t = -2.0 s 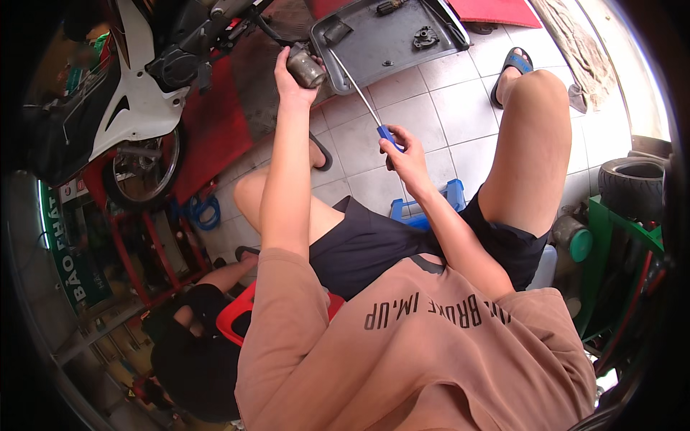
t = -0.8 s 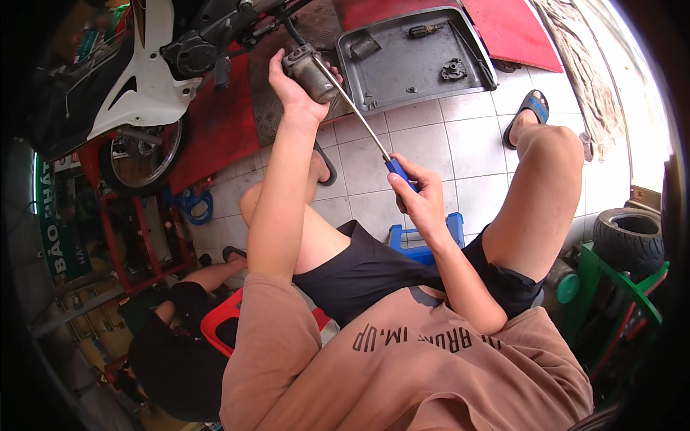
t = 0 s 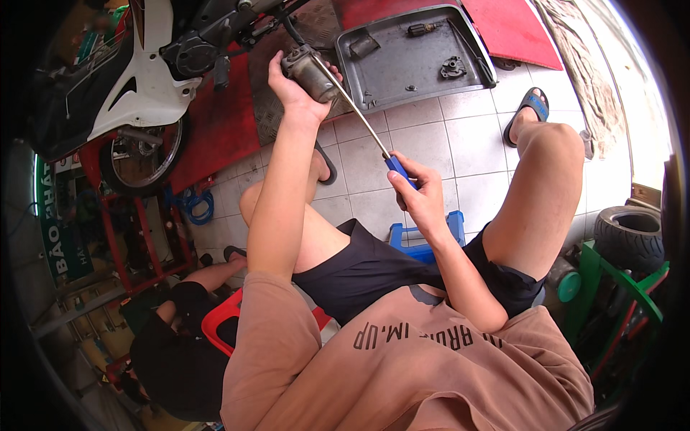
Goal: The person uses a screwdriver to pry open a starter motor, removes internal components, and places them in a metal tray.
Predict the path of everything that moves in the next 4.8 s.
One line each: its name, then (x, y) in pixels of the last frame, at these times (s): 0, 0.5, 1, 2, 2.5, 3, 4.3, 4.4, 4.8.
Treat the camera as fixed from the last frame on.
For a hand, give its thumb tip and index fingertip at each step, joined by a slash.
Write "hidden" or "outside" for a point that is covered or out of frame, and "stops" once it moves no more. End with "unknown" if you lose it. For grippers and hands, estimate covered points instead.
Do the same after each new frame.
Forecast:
grey cylindrical starter motor: (310, 74) (314, 74) (338, 84) (338, 90) stops
long blue-handled screwdriver: (371, 130) (375, 127) (391, 133) (379, 139) stops
left hand: (279, 55)/(319, 53) (282, 51)/(318, 51) (314, 57)/(336, 64) (315, 65)/(330, 70) stops
right hand: (391, 175)/(388, 158) (394, 172)/(394, 156) (412, 172)/(418, 164) (402, 168)/(396, 169) (403, 171)/(390, 173) (401, 171)/(395, 168) (409, 169)/(399, 173) stops

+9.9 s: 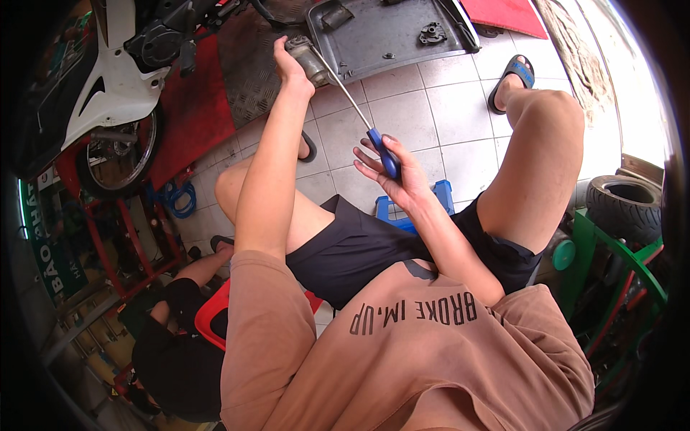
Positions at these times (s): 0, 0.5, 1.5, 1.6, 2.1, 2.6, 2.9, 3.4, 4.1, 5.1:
left hand: (283, 37)/(302, 41) (284, 36)/(304, 41) (284, 37)/(303, 42) (287, 35)/(306, 39) (287, 36)/(305, 39) (290, 35)/(307, 39) (293, 35)/(310, 39) (294, 36)/(310, 41) (292, 36)/(307, 40) (316, 39)/(310, 46)
right hand: (388, 138)/(372, 137) (385, 140)/(370, 139) (385, 139)/(369, 142) (381, 143)/(367, 146) (382, 142)/(366, 147) (374, 143)/(366, 140) (384, 140)/(373, 142) (384, 141)/(373, 147) (388, 143)/(373, 152) (391, 140)/(381, 144)

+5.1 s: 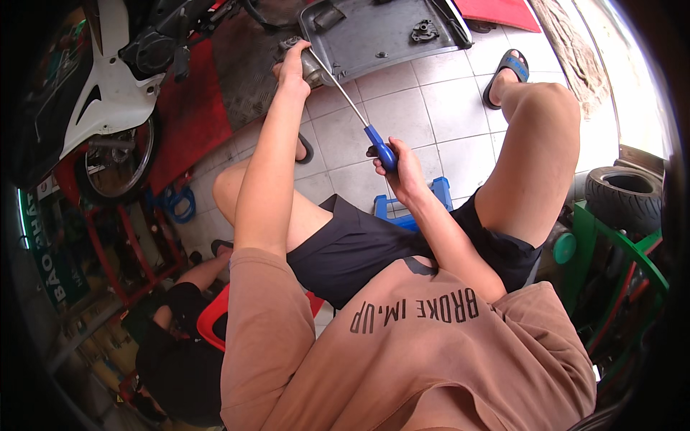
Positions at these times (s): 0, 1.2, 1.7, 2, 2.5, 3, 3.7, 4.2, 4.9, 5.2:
grey cylindrical starter motor: (308, 67) (309, 57) (295, 81) (306, 75) (314, 75) (313, 76) (329, 74) stops
long blue-handled screwdriver: (355, 108) (357, 79) (347, 113) (352, 111) (355, 114) (355, 119) (369, 118) stops
left hand: (309, 41)/(303, 48) (291, 32)/(298, 38) (283, 59)/(284, 65) (306, 53)/(302, 58) (318, 55)/(312, 61) (296, 50)/(312, 57) (318, 49)/(328, 57) stops
right hand: (386, 139)/(376, 143) (409, 94)/(415, 74) (407, 140)/(395, 153) (397, 145)/(377, 155) (387, 147)/(378, 157) (384, 148)/(376, 157) (395, 145)/(388, 150) (388, 148)/(388, 147) (391, 145)/(383, 149) (392, 147)/(382, 152)

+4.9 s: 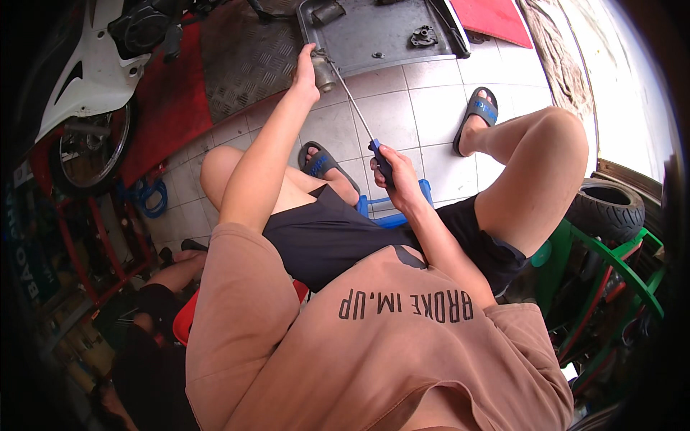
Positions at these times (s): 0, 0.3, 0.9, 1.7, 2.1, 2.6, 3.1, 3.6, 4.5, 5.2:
grey cylindrical starter motor: (321, 71) (322, 71) (321, 71) (320, 71) (319, 71) (317, 66) (310, 53) (312, 56) (321, 60) (333, 69)
long blue-handled screwdriver: (361, 119) (361, 118) (362, 118) (363, 120) (363, 121) (363, 116) (369, 107) (367, 110) (372, 110) (373, 115)
left hand: (313, 44)/(323, 53) (313, 43)/(323, 53) (312, 43)/(322, 52) (311, 43)/(321, 52) (310, 44)/(321, 52) (321, 40)/(315, 46) (297, 26)/(313, 33) (285, 36)/(311, 35) (297, 37)/(322, 38) (332, 39)/(328, 50)

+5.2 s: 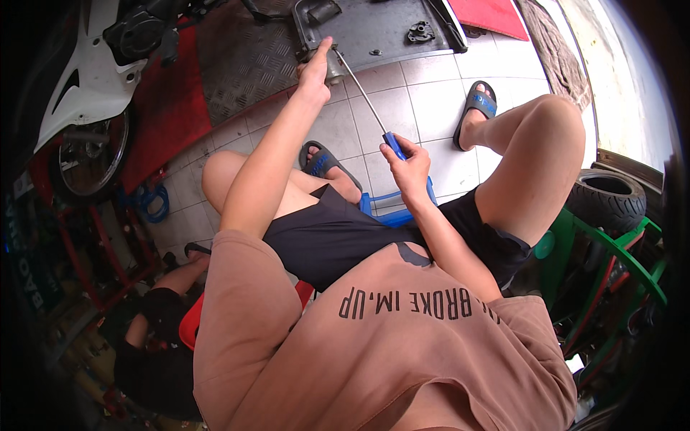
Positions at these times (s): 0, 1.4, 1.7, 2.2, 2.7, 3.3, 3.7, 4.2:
grey cylindrical starter motor: (331, 68) (319, 59) stops
long blue-handled screwdriver: (373, 112) (361, 108) stops
left hand: (329, 38)/(326, 49) (305, 34)/(319, 41) stops

